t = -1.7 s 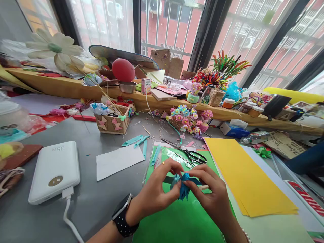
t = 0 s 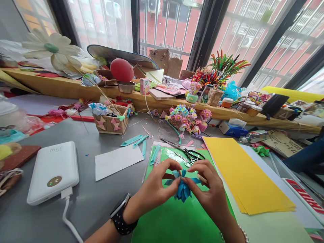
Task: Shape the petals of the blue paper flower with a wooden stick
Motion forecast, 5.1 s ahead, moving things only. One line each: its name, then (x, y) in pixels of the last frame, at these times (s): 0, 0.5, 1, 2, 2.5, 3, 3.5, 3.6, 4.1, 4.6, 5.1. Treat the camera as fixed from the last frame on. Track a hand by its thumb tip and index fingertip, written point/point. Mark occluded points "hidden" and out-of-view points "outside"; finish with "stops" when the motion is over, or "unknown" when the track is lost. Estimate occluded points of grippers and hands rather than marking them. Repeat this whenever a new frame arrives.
blue paper flower: (182, 187) (182, 193) (183, 196) (183, 201) (182, 198) (182, 199) (181, 198) (182, 198) (182, 195) (182, 192) (183, 192)
wooden stick: (202, 180) (200, 180) (198, 182) (199, 186) (199, 186) (199, 185) stops
left hand: (179, 178)/(183, 173) (180, 182)/(183, 180) (183, 186)/(183, 183) (184, 186)/(184, 180) (183, 185)/(184, 182) (183, 182)/(184, 181) (183, 181)/(184, 182) (183, 182)/(183, 181) (181, 185)/(183, 180) (182, 181)/(182, 178) (182, 180)/(183, 176)
right hand: (187, 177)/(188, 174) (186, 181)/(188, 181) (186, 184)/(189, 184) (187, 185)/(189, 184) (188, 186)/(189, 184) (187, 182)/(189, 184) (189, 184)/(188, 184) (189, 184)/(188, 184) (188, 184)/(187, 182) (188, 183)/(186, 179) (189, 183)/(187, 179)

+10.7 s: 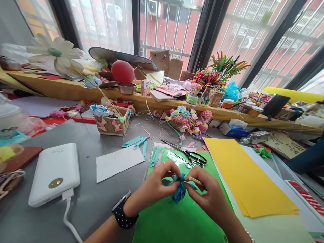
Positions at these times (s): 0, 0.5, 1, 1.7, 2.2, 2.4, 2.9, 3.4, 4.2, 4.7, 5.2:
blue paper flower: (179, 190) (184, 183) (181, 187) (177, 200) (180, 200) (181, 199) (181, 197) (184, 195) (189, 165) stops
wooden stick: (195, 180) (206, 200) (205, 203) (207, 203) (213, 209) (214, 209) (216, 210) (216, 213) (207, 192) (205, 193) (206, 183)
left hand: (178, 183)/(180, 181) (178, 185)/(185, 186) (178, 184)/(184, 182) (185, 179)/(180, 180) (185, 180)/(181, 181) (184, 179)/(180, 180) (183, 176)/(180, 179) (182, 179)/(182, 180) (183, 183)/(186, 181) (186, 177)/(180, 186) (189, 178)/(181, 185)
right hand: (187, 182)/(187, 185) (192, 183)/(187, 185) (189, 188)/(184, 184) (187, 186)/(183, 186) (191, 191)/(185, 190) (192, 193)/(184, 191) (193, 192)/(186, 192) (195, 189)/(188, 190) (192, 176)/(192, 179) (192, 178)/(190, 180) (197, 175)/(194, 178)

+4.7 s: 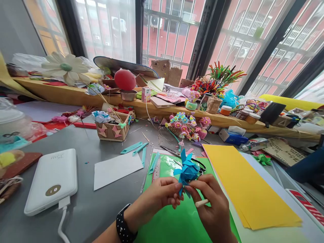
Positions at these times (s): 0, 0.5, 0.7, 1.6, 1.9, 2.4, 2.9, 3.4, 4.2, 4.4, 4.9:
blue paper flower: (187, 171) (187, 173) (187, 173) (185, 175) stops
wooden stick: (204, 202) (204, 192) (206, 192) (204, 194) (205, 193) (203, 193) (204, 194) stops
left hand: (184, 185)/(179, 194) (187, 186)/(180, 194) (187, 187)/(178, 194) (184, 183)/(180, 189) (185, 190)/(180, 192) (185, 191)/(185, 191) (185, 190)/(184, 192) (185, 191)/(184, 192) (185, 192)/(184, 195) (185, 189)/(183, 190) (186, 190)/(183, 192)
right hand: (191, 186)/(188, 189) (196, 183)/(193, 186) (198, 182)/(195, 186) (195, 182)/(192, 188) (191, 183)/(191, 191) (192, 184)/(191, 192) (193, 182)/(192, 189) (193, 183)/(192, 190) (193, 184)/(193, 190) (191, 184)/(191, 188) (192, 182)/(193, 189)

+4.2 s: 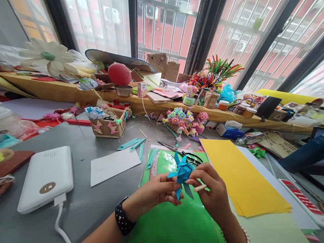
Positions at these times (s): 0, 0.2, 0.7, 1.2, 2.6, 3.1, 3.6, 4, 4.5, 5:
blue paper flower: (183, 171) (181, 170) (182, 170) (182, 171) (181, 171) (175, 173) (174, 166) (174, 169) (176, 172) (176, 172)
wooden stick: (202, 187) (201, 188) (202, 186) (203, 194) (201, 188) (206, 196) (205, 172) (201, 183) stops
left hand: (182, 185)/(181, 188) (181, 182)/(180, 184) (182, 183)/(180, 185) (180, 183)/(181, 184) (182, 186)/(173, 158) (180, 186)/(168, 149) (176, 176)/(173, 159) (178, 177)/(173, 161) (180, 179)/(176, 164) (181, 179)/(176, 165)
right hand: (189, 177)/(190, 183) (187, 178)/(187, 181) (188, 175)/(189, 182) (187, 180)/(187, 185) (188, 178)/(187, 184) (187, 186)/(185, 180) (209, 174)/(195, 173) (184, 177)/(181, 173) (187, 175)/(178, 178) (181, 178)/(178, 179)

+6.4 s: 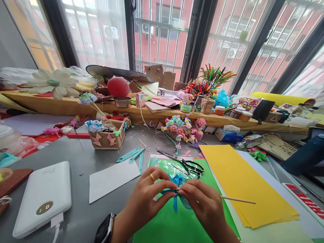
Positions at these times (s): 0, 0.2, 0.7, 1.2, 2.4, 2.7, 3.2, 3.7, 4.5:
blue paper flower: (177, 185) (177, 185) (177, 183) (178, 184) (179, 186) (177, 186) (178, 197) (178, 196) (175, 185)
wooden stick: (218, 196) (217, 197) (216, 196) (216, 196) (214, 196) (209, 195) (206, 197) stops

